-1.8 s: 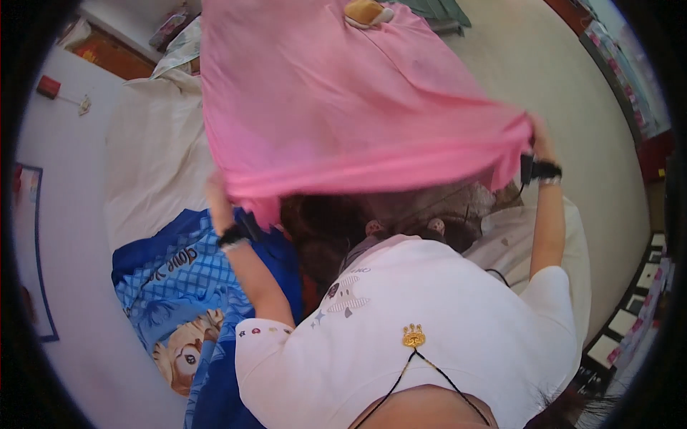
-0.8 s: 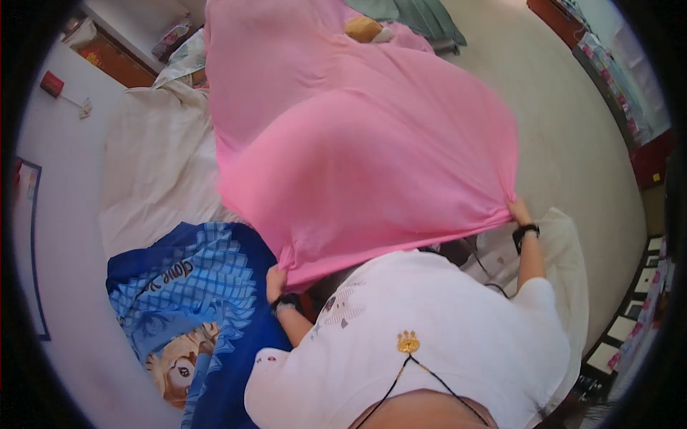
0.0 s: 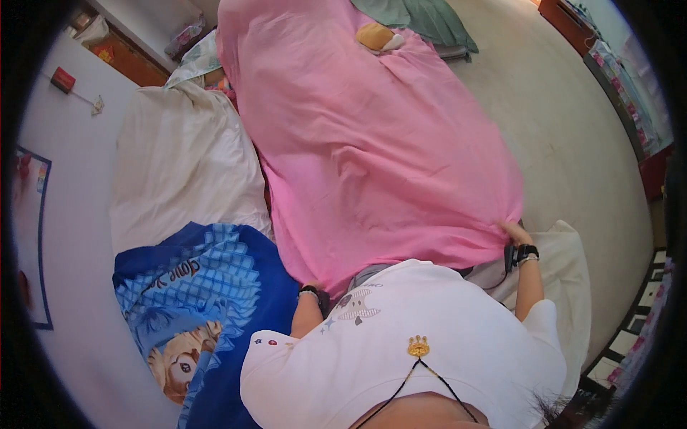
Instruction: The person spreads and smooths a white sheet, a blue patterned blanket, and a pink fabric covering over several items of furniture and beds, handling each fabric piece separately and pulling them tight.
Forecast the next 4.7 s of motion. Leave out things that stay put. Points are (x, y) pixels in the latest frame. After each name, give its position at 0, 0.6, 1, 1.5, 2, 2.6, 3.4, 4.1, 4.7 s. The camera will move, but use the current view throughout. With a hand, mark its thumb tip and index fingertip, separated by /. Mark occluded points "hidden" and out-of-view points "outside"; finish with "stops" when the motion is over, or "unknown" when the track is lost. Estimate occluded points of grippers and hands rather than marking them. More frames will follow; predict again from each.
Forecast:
pink fabric covering: (365, 145) (393, 150) (386, 155) (363, 135) (367, 150) (370, 168) (378, 145) (379, 139) (382, 136)
left hand: (324, 281)/(321, 285) (299, 243)/(301, 240) (318, 274)/(328, 277) (251, 216)/(261, 209) (231, 224)/(236, 212) (234, 250)/(236, 234) (204, 215)/(220, 203) (292, 261)/(291, 262) (268, 238)/(272, 230)
right hand: (501, 222)/(500, 223) (515, 210)/(509, 206) (502, 212)/(493, 212) (525, 156)/(514, 153) (549, 159)/(540, 154) (558, 167)/(547, 159) (551, 134)/(544, 136) (525, 192)/(521, 191) (524, 182)/(522, 180)

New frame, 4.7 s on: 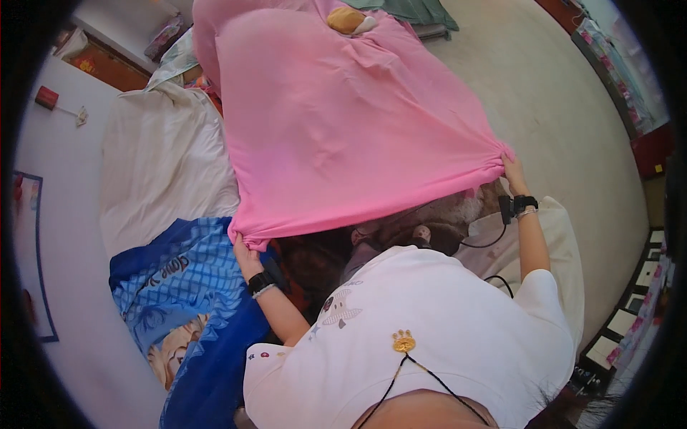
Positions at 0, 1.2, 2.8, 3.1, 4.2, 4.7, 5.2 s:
pink fabric covering: (343, 118) (313, 133) (316, 116) (345, 127) (343, 111) (349, 110) (321, 92)
left hand: (243, 230)/(247, 222) (179, 245)/(182, 239) (222, 191)/(232, 182) (311, 273)/(307, 275) (307, 256)/(301, 257) (298, 258)/(300, 259) (254, 208)/(255, 209)
right hand: (501, 155)/(498, 153) (543, 116)/(528, 110) (529, 139)/(521, 135) (459, 237)/(465, 235) (465, 226)/(469, 224) (468, 206)/(470, 204) (461, 129)/(461, 128)

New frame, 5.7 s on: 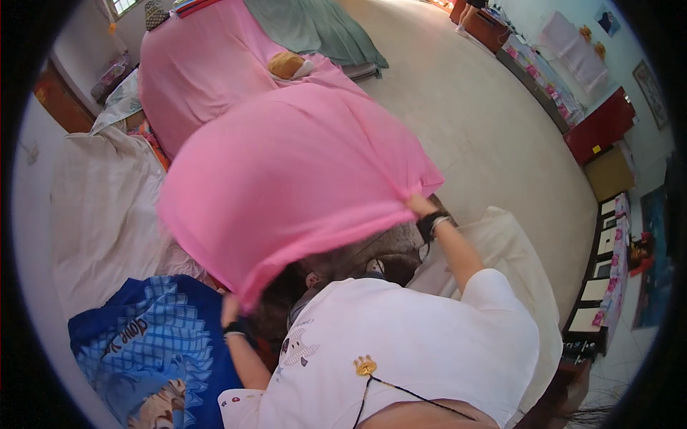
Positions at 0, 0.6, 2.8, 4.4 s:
pink fabric covering: (279, 145) (282, 155) (318, 195) (284, 183)
left hand: (231, 301)/(231, 302) (264, 303)/(262, 302) (239, 288)/(234, 291) (231, 297)/(229, 294)
right hand: (408, 200)/(407, 199) (410, 227)/(410, 223) (428, 189)/(428, 192) (448, 174)/(448, 173)

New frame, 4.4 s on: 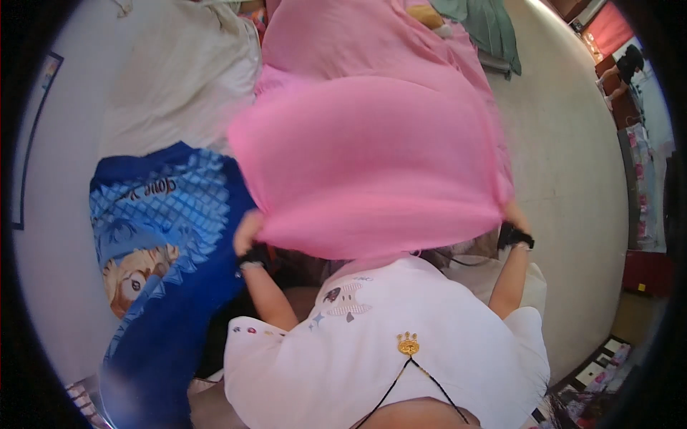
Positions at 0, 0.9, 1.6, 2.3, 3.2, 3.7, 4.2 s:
pink fabric covering: (370, 123) (390, 104) (383, 126) (387, 129) (417, 134) (414, 117) (430, 109)
left hand: (265, 200)/(265, 197) (240, 183)/(244, 185) (189, 219)/(195, 207) (255, 238)/(242, 239) (451, 230)/(453, 212) (417, 214)/(425, 205) (411, 186)/(413, 175)
right hand: (523, 206)/(523, 205) (494, 220)/(496, 215) (562, 188)/(556, 178) (484, 202)/(484, 198) (454, 222)/(452, 222) (468, 198)/(465, 197) (495, 214)/(492, 219)

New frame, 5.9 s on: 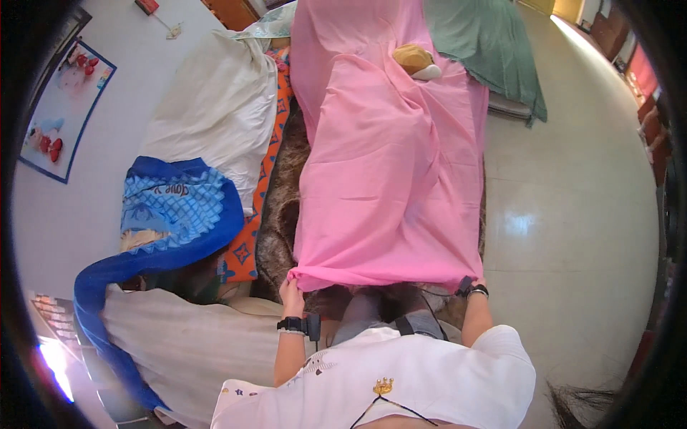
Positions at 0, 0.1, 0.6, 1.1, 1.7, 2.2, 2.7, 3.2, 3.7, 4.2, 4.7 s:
pink fabric covering: (386, 150) (382, 151) (380, 160) (391, 167) (394, 178) (396, 175) (391, 175) (390, 172) (383, 180) (382, 190) (372, 201)
left hand: (295, 278)/(295, 273) (299, 272)/(299, 267) (310, 264)/(308, 259) (323, 268)/(320, 261) (334, 293)/(333, 289) (314, 290)/(315, 282) (327, 287)/(321, 286) (336, 310)/(334, 307) (286, 281)/(292, 275) (329, 291)/(329, 290) (304, 280)/(308, 275)
right hand: (471, 283)/(474, 279) (481, 274)/(481, 269) (533, 237)/(532, 241) (544, 214)/(539, 215) (487, 267)/(492, 269) (518, 243)/(516, 244) (501, 249)/(505, 245) (498, 277)/(502, 276) (531, 221)/(529, 227) (509, 262)/(514, 260) (500, 224)/(506, 225)

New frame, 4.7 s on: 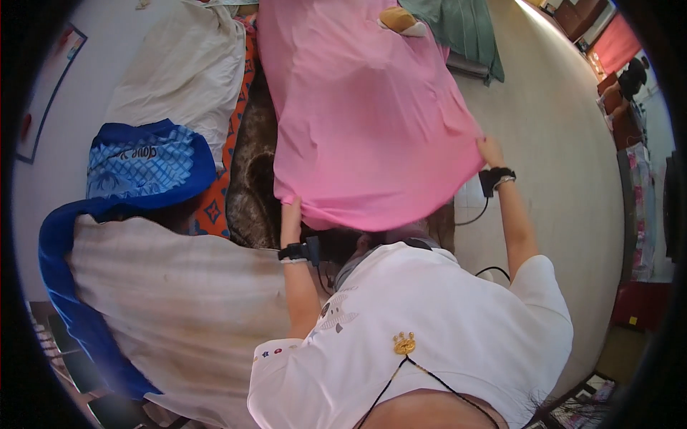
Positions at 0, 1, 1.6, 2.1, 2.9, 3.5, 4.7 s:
pink fabric covering: (365, 113) (392, 108) (461, 68) (403, 53) (373, 123) (376, 98) (357, 79)
left hand: (298, 200)/(300, 196) (222, 155)/(228, 148) (137, 105)/(141, 97) (145, 116)/(158, 105) (308, 267)/(307, 270) (260, 209)/(260, 215) (293, 238)/(289, 240)
right hand: (478, 137)/(483, 140) (523, 62)/(516, 62) (568, 1)/outside outside (507, 206)/(508, 205) (508, 136)/(507, 136) (506, 147)/(506, 150)

